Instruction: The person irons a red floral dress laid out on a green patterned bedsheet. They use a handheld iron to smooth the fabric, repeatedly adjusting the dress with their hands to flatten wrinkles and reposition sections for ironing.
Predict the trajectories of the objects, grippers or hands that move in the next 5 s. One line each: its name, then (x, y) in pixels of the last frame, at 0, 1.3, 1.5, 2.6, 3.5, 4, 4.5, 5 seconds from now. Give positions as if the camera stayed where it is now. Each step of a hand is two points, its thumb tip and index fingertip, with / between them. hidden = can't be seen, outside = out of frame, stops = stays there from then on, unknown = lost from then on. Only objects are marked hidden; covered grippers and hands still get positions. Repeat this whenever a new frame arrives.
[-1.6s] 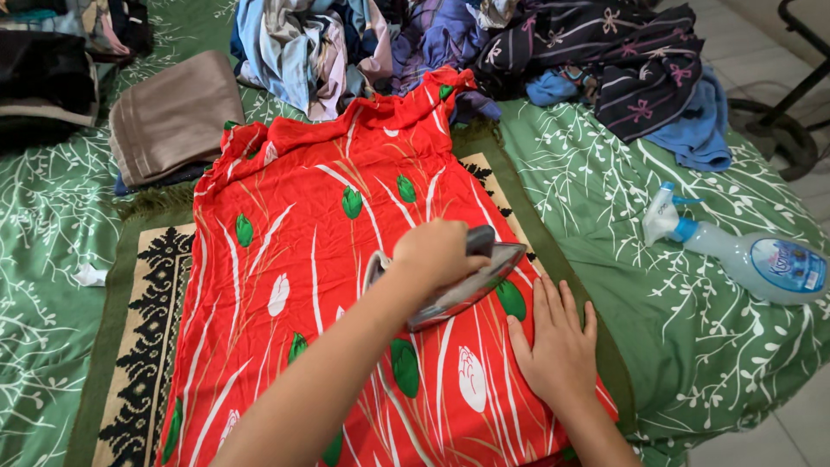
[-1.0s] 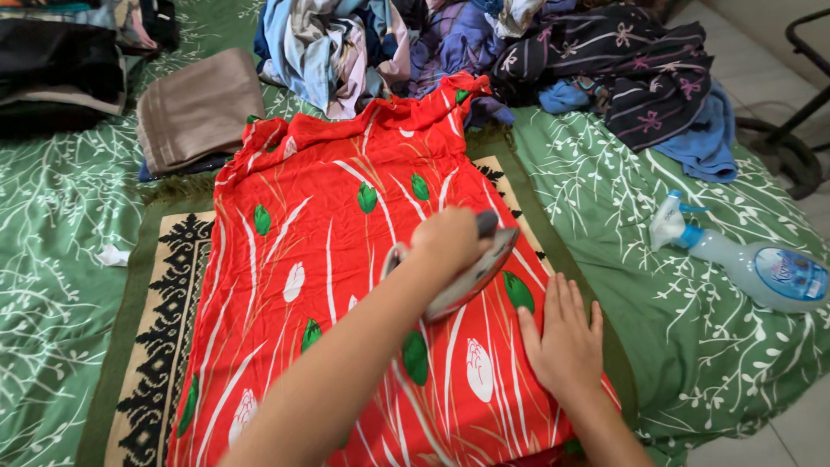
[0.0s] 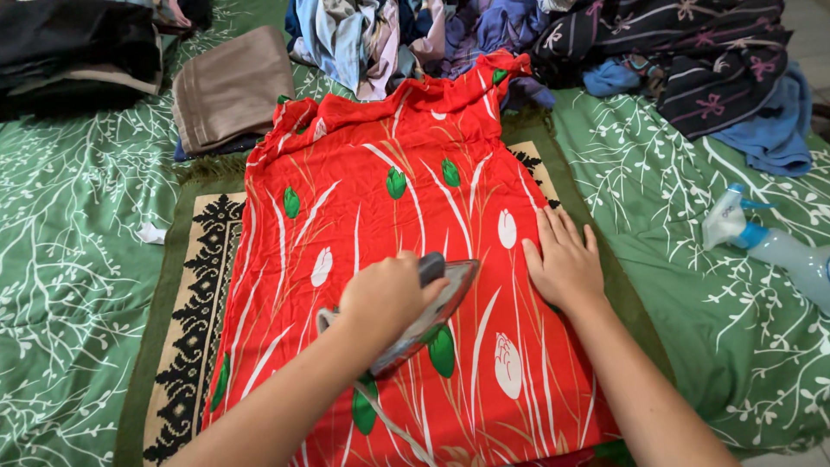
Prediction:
grey clothes iron: (412, 311) (415, 268) (387, 329) (317, 315) (277, 288) (239, 348) (232, 283) (231, 287)
left hand: (450, 279)/(407, 276) (442, 231)/(411, 226) (414, 293)/(378, 288) (334, 273)/(298, 277) (291, 247)/(254, 254) (254, 304)/(213, 315) (236, 245)/(202, 251) (233, 249)/(201, 256)
right hand: (529, 243)/(545, 209) (516, 250)/(533, 216) (484, 279)/(498, 240) (457, 271)/(479, 232) stops

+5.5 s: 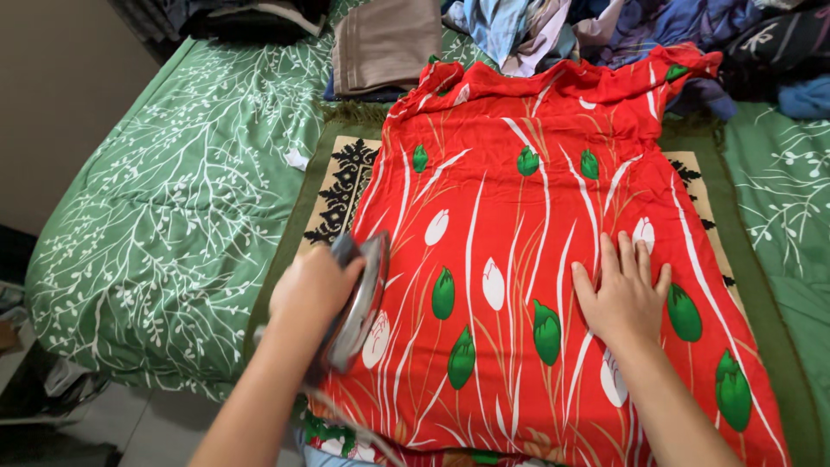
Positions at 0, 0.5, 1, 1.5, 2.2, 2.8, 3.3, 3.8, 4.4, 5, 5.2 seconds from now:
grey clothes iron: (348, 301) (360, 242) (338, 323) (356, 302) (367, 207) (376, 216) (350, 300) (368, 239) (342, 282) (336, 302) (340, 288)
left hand: (365, 256)/(330, 259) (369, 201)/(342, 207) (350, 282)/(312, 287) (379, 263)/(343, 257) (383, 176)/(352, 177) (386, 184)/(357, 182) (367, 259)/(333, 259) (377, 201)/(347, 204) (350, 247)/(314, 247) (346, 265)/(312, 265) (349, 251)/(313, 250)
right hand: (577, 267)/(609, 234) (581, 269)/(613, 236) (584, 271)/(614, 238) (598, 280)/(630, 244) (598, 280)/(629, 246) (597, 279)/(629, 246) (599, 281)/(630, 247) (599, 279)/(631, 245) (599, 280)/(630, 246) (612, 292)/(647, 257) (613, 290)/(647, 255)

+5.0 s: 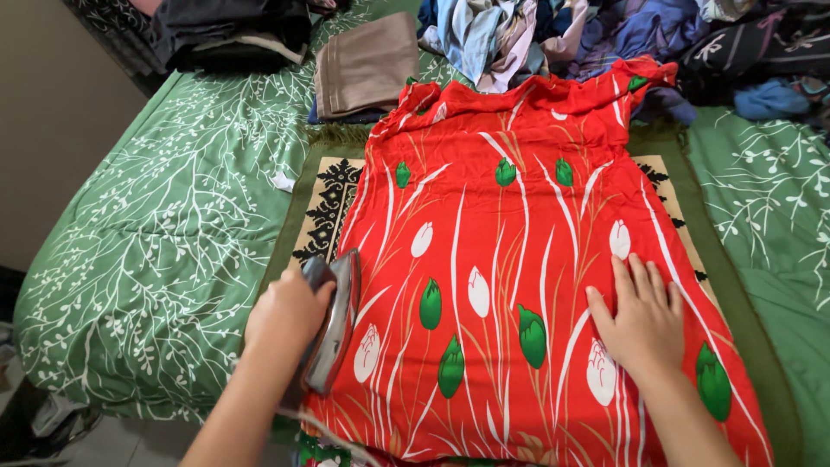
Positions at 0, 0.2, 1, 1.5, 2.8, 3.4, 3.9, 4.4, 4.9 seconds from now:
grey clothes iron: (324, 319) (327, 305) (398, 293) (431, 283) (598, 254) (634, 270) (628, 312) (694, 302) (653, 361)
left hand: (332, 282)/(299, 283) (334, 268)/(300, 269) (423, 259)/(386, 260) (462, 262)/(435, 246) (641, 241)/(611, 223) (678, 261)/(647, 246) (670, 312)/(643, 283) (743, 311)/(707, 283) (719, 377)/(679, 347)
right hand: (592, 292)/(622, 256) (592, 290)/(622, 254) (641, 312)/(675, 280) (640, 314)/(675, 282) (741, 368)/(738, 385) (730, 380)/(714, 382) (718, 409)/(698, 411) (726, 412)/(705, 418) (728, 418)/(709, 426)

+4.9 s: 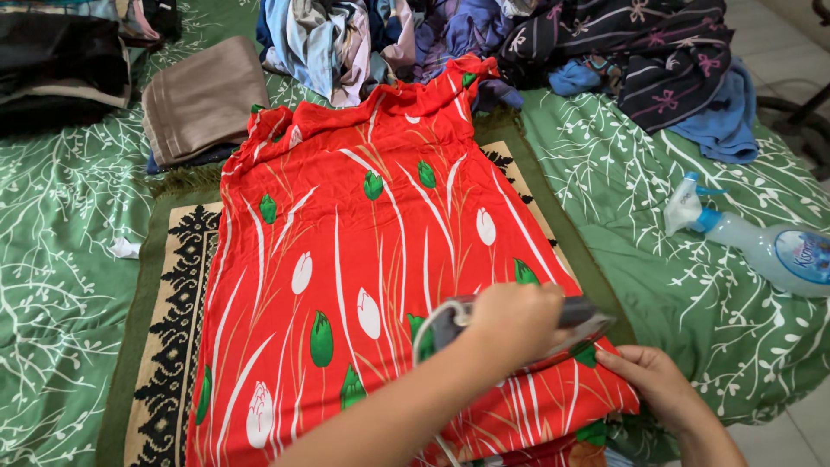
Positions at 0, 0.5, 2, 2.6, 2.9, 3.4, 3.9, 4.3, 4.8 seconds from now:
grey clothes iron: (525, 332) (497, 350) (394, 310) (307, 277) (289, 352) (4, 401) (33, 374) (40, 377) (40, 377)
red floral dress: (386, 270) (386, 270) (386, 270) (386, 270) (386, 270) (386, 270) (386, 270) (389, 283) (387, 293)
left hand: (574, 331)/(542, 312) (536, 356)/(514, 333) (417, 288)/(388, 278) (314, 252)/(283, 245) (296, 327)/(268, 320) (19, 377)/outside (118, 341)/(89, 361) (208, 330)/(183, 336) (185, 360)/(158, 358)
right hand: (604, 356)/(593, 367) (616, 351)/(603, 365) (488, 267)/(509, 229) (490, 267)/(510, 229) (491, 268)/(510, 229) (493, 268)/(511, 228) (514, 252)/(545, 226) (536, 240)/(555, 245) (554, 243)/(568, 254)

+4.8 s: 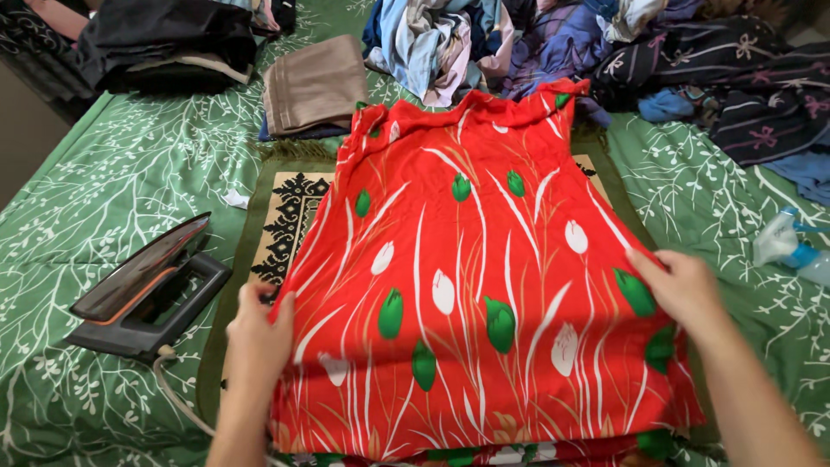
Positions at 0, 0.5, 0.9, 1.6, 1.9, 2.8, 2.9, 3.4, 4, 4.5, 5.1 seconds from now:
red floral dress: (473, 270) (487, 315) (486, 279) (457, 212) (456, 217) (463, 254) (472, 267) (481, 291) stops
left hand: (289, 296)/(266, 290) (308, 398)/(276, 391) (343, 234)/(324, 237) (289, 132)/(295, 132) (293, 130)/(295, 134) (311, 281)/(300, 272) (306, 319)/(297, 314) (291, 364)/(284, 368) (337, 298)/(316, 278) (352, 278)/(332, 256) (221, 292)/(198, 287)
right hand: (633, 255)/(642, 270) (676, 376)/(694, 366) (615, 238)/(612, 242) (596, 109)/(584, 100) (596, 115)/(598, 99) (635, 262)/(645, 248) (653, 303)/(657, 298) (668, 334)/(673, 344) (740, 273)/(776, 227) (614, 251)/(642, 216) (419, 333)/(424, 289)

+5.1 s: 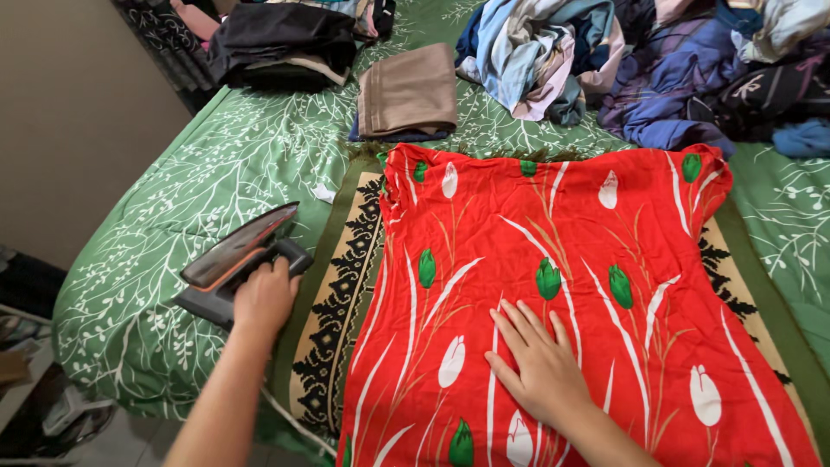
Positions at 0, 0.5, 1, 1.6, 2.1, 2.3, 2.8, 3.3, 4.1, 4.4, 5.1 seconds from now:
grey clothes iron: (240, 266) (314, 282) (410, 311) (383, 290) (385, 256) (384, 275) (385, 274) (372, 321) (388, 342) (412, 312) (416, 346)
left hand: (298, 279)/(279, 271) (321, 253)/(293, 247) (425, 272)/(397, 271) (393, 248)/(365, 249) (381, 218)/(363, 220) (391, 234)/(366, 236) (396, 233)/(369, 236) (388, 281)/(361, 277) (407, 300)/(378, 300) (429, 270)/(398, 272) (438, 306)/(405, 307)

